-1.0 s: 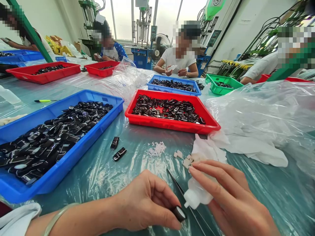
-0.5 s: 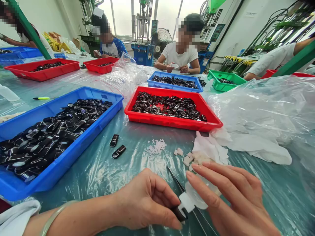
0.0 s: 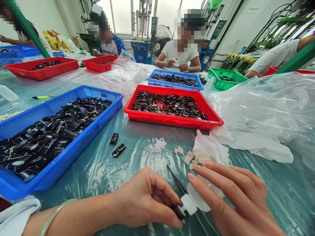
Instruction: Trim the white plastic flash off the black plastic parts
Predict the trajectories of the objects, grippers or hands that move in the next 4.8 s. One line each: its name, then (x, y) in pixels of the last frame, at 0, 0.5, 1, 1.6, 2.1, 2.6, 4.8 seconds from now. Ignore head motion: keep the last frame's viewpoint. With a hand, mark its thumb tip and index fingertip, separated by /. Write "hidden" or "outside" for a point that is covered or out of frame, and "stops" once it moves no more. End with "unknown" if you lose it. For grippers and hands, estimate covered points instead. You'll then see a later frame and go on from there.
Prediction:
translucent squeeze bottle: (200, 196) (203, 199) (204, 201) (204, 203) (203, 201) (203, 203) (207, 206)
small black plastic part: (179, 212) (179, 212) (179, 213) (179, 214) (180, 216) stops
left hand: (187, 231)/(189, 213) (186, 231)/(186, 212) (186, 234)/(185, 214) outside/(187, 218) outside/(188, 221) outside/(188, 224) outside/(188, 222)
right hand: (212, 214)/(190, 181) (213, 194)/(192, 181) (212, 198)/(190, 185) (213, 197)/(191, 188) (203, 200)/(188, 187) (209, 201)/(188, 188) (215, 204)/(192, 188)

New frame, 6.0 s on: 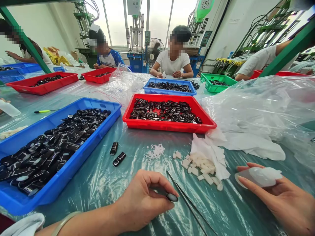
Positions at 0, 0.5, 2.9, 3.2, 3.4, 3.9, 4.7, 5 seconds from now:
small black plastic part: (170, 196) (172, 200) (173, 200) (172, 201) (172, 201) (172, 198) (174, 203) (172, 200)
left hand: (176, 208)/(177, 199) (178, 213)/(177, 204) (178, 210)/(179, 207) (178, 210)/(178, 208) (177, 207)/(179, 207) (177, 207)/(178, 204) (174, 213)/(175, 207) (177, 202)/(173, 199)

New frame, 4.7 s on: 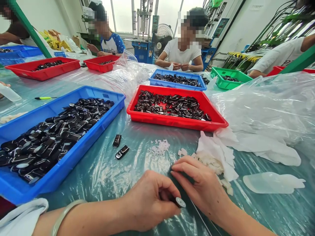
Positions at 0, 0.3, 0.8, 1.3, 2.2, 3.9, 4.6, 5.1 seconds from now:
small black plastic part: (179, 202) (177, 199) (179, 201) (179, 206) (180, 205) (178, 201) (86, 120) hidden
left hand: (179, 213)/(180, 206) (184, 203)/(179, 198) (189, 187)/(179, 198) (183, 214)/(180, 203) (179, 214)/(184, 214) (179, 211)/(184, 208) (84, 119)/(85, 116) (123, 148)/(122, 149)
right hand: (177, 168)/(174, 175) (165, 154)/(164, 155) (163, 157)/(166, 154) (170, 155)/(169, 159) (182, 198)/(192, 212) unknown

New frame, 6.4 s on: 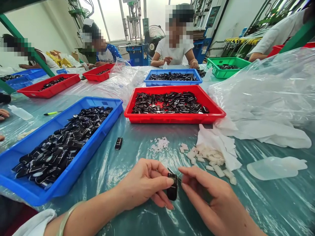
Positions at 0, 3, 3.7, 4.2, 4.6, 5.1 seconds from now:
small black plastic part: (172, 186) (176, 202) (176, 201) (175, 195) (176, 197) (175, 198)
metal tweezers: (198, 193) (248, 179) (230, 166) (212, 165) (204, 169) (200, 170)
left hand: (179, 180)/(170, 179) (179, 196)/(183, 198) (180, 200)/(185, 199) (183, 189)/(181, 193) (185, 187)/(180, 195) (186, 189)/(179, 195)
right hand: (186, 185)/(179, 177) (209, 179)/(214, 178) (204, 171)/(199, 168) (201, 169)/(201, 164) (191, 171)/(192, 168) (188, 174)/(189, 173)

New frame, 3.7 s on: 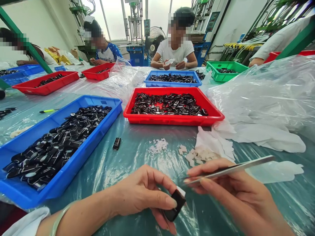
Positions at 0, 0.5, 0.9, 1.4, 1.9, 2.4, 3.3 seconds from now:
small black plastic part: (174, 205) (173, 197) (173, 200) (172, 201) (172, 201) (171, 201) (175, 203)
metal tweezers: (230, 170) (212, 168) (203, 172) (200, 173) (197, 174) (197, 174) (191, 187)
left hand: (179, 204)/(184, 202) (182, 192)/(179, 196) (184, 190)/(179, 198) (185, 193)/(178, 198) (185, 192)/(178, 197) (184, 194)/(178, 199) (183, 202)/(178, 198)
right hand: (204, 174)/(199, 171) (200, 172)/(201, 167) (190, 174)/(191, 170) (187, 177)/(188, 175) (185, 177)/(186, 175) (185, 177)/(185, 176) (190, 189)/(201, 199)

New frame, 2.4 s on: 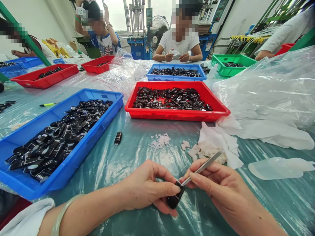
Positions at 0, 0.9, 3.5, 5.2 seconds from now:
small black plastic part: (175, 195) (179, 197) (182, 196) (184, 208)
metal tweezers: (201, 169) (194, 182) (198, 200) (198, 200)
left hand: (188, 189)/(181, 193) (188, 196)/(182, 193) (185, 211)/(182, 197) (190, 224)/(190, 210)
right hand: (189, 172)/(188, 171) (193, 184)/(204, 194) (274, 169)/(295, 149) unknown

